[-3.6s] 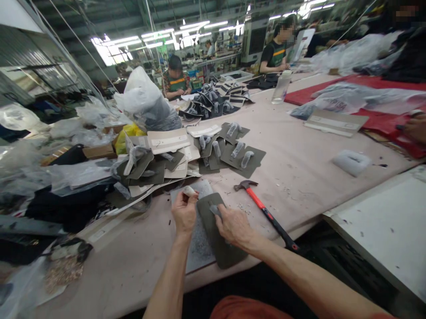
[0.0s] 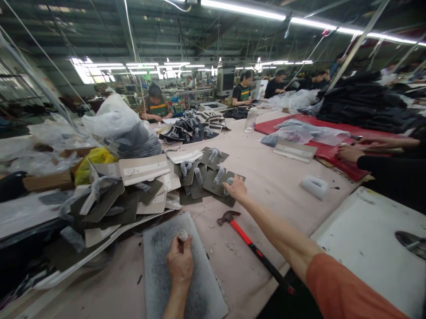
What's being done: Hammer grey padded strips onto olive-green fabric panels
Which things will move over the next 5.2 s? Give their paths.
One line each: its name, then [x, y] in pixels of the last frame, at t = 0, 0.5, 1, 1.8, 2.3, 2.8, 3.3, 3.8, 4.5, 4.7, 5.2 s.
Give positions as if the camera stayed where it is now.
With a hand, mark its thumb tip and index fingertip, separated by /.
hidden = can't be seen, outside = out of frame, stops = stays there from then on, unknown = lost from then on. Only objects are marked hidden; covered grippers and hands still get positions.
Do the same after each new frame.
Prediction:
red and black claw hammer: [253, 247] [253, 247] [253, 247] [252, 245] [248, 234] [235, 243] [245, 243] [250, 248] [250, 248] [248, 244] [247, 254]
small metal punch: [182, 237] [180, 237] [180, 238] [192, 238] [195, 240] [195, 241] [195, 240] [157, 231] [185, 242] [188, 243] [192, 245]
olive panel with wrapped handle: [231, 187] [238, 187] [209, 284] [212, 286] [212, 286] [212, 286] [212, 286] [202, 272] [212, 290] stops
left hand: [189, 236]/[186, 235] [188, 236]/[185, 236] [187, 238]/[186, 237] [196, 241]/[198, 237] [198, 244]/[201, 238] [198, 245]/[202, 241] [199, 245]/[201, 239] [167, 229]/[164, 228] [191, 245]/[192, 242] [192, 245]/[193, 242] [196, 247]/[197, 242]
right hand: [225, 182]/[233, 174] [235, 181]/[239, 171] [204, 283]/[199, 261] [255, 251]/[254, 245] [242, 241]/[247, 250] [238, 247]/[244, 254] [241, 248]/[237, 235] [211, 263]/[208, 260] [212, 256]/[211, 247] [239, 241]/[242, 233] [236, 240]/[239, 247]

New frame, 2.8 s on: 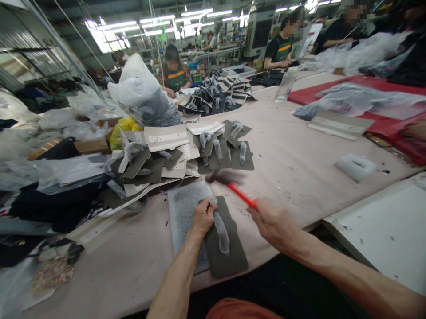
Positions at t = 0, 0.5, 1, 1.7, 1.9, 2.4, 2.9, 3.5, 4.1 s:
red and black claw hammer: [252, 204] [260, 209] [263, 214] [263, 214] [262, 211] [260, 216] [301, 164] [260, 212] [265, 223]
small metal punch: [212, 202] [211, 201] [180, 188] [203, 201] [205, 202] [208, 205] [210, 203] [210, 207] [189, 204]
olive panel with wrapped handle: [225, 237] [225, 237] [217, 225] [224, 239] [225, 240] [225, 240] [225, 240] [225, 240] [217, 239]
left hand: [214, 205]/[218, 202] [215, 206]/[217, 201] [188, 187]/[185, 188] [208, 204]/[209, 202] [209, 205]/[210, 202] [212, 207]/[213, 203] [213, 208]/[215, 207] [213, 209]/[214, 206] [195, 202]/[196, 204]
right hand: [255, 206]/[259, 214] [254, 213]/[251, 202] [226, 219]/[223, 217] [226, 214]/[226, 208] [253, 207]/[257, 202] [251, 205]/[253, 211] [274, 181]/[269, 185] [255, 212]/[256, 208] [234, 212]/[229, 214]

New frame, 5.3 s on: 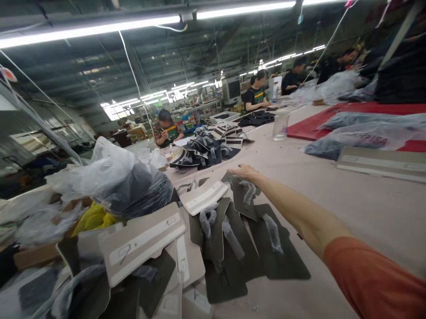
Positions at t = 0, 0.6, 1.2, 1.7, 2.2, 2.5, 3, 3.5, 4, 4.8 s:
olive panel with wrapped handle: [278, 244] [278, 244] [278, 244] outside hidden hidden hidden hidden hidden hidden
olive panel with wrapped handle: hidden [243, 195] [271, 219] [309, 261] stops

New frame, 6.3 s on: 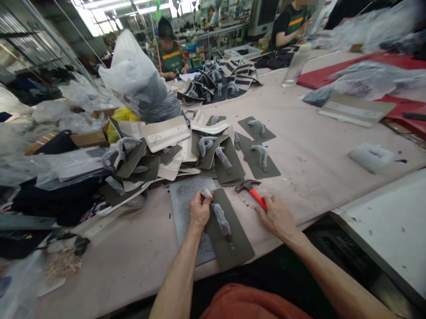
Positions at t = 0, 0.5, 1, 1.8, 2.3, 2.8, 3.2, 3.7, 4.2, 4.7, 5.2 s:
red and black claw hammer: [268, 210] [267, 222] [278, 156] [271, 214] stops
small metal punch: [206, 194] [211, 197] [211, 196] [211, 196] [179, 200] [183, 208] [184, 207] [180, 208] [204, 192] [208, 191] [211, 191]
olive panel with wrapped handle: [226, 229] [226, 229] [226, 229] [226, 229] [222, 218] hidden hidden hidden hidden hidden hidden
olive panel with wrapped handle: [227, 162] [227, 162] [227, 162] [227, 162] [227, 162] [227, 162] [227, 162] [217, 231] [227, 228] stops
left hand: [210, 196]/[211, 194] [214, 200]/[215, 195] [214, 200]/[216, 196] [214, 200]/[215, 193] [186, 201]/[185, 201] [183, 210]/[188, 210] [190, 208]/[189, 208] [186, 210]/[185, 208] [209, 193]/[208, 191] [213, 193]/[213, 191] [214, 194]/[214, 191]
right hand: [257, 205]/[261, 201] [257, 205]/[258, 214] [262, 174]/[261, 180] [241, 213]/[233, 199] [232, 198]/[221, 193] [194, 175]/[196, 165] [222, 155]/[222, 141] [217, 226]/[214, 210] [224, 225]/[222, 209] [230, 221]/[229, 201] [266, 210]/[267, 206]

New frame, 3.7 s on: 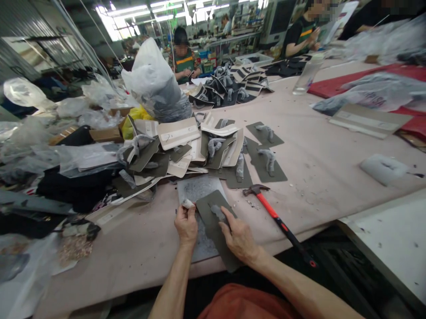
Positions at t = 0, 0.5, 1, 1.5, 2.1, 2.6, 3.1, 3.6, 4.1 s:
red and black claw hammer: [276, 218] [276, 218] [276, 218] [277, 216] [277, 195] [308, 172] [273, 211] [278, 215] [278, 215]
small metal punch: [188, 204] [211, 190] [215, 190] [218, 190] [221, 193] [222, 194] [221, 193] [209, 186] [208, 186]
olive panel with wrapped handle: [222, 229] [232, 227] [231, 225] [233, 228] [233, 228] [233, 228] [233, 228] [234, 229] [230, 216]
left hand: [193, 206]/[192, 204] [217, 192]/[215, 190] [220, 192]/[220, 191] [221, 193]/[221, 190] [224, 198]/[225, 193] [223, 198]/[225, 195] [223, 198]/[224, 189] [214, 186]/[211, 187] [215, 188]/[212, 185]
right hand: [223, 223]/[220, 208] [230, 222]/[228, 207] [236, 219]/[236, 201] [272, 213]/[273, 209] [272, 199]/[274, 209] [284, 182]/[281, 189] [268, 208]/[268, 206] [233, 221]/[227, 220] [228, 209]/[226, 200]

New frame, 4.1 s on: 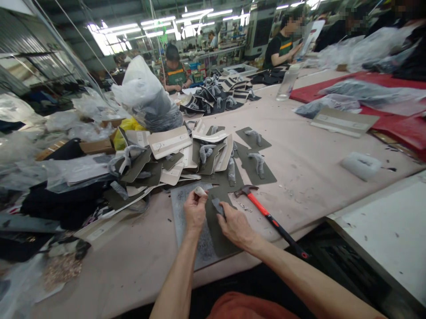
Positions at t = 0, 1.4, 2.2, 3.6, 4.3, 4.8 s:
red and black claw hammer: [268, 216] [255, 190] [258, 210] [266, 215] stops
small metal punch: [200, 192] [213, 194] [213, 195] [193, 203] [192, 204] [206, 196]
olive panel with wrapped handle: [257, 165] [257, 165] [257, 165] [257, 162] [221, 228] [225, 230]
left hand: [206, 193]/[204, 191] [214, 198]/[216, 195] [214, 199]/[216, 195] [199, 203]/[195, 201] [196, 204]/[194, 202] [212, 198]/[212, 196]
right hand: [220, 214]/[219, 205] [249, 195]/[251, 203] [257, 209]/[260, 214] [261, 157]/[263, 151] [218, 221]/[218, 210] [221, 219]/[220, 209]

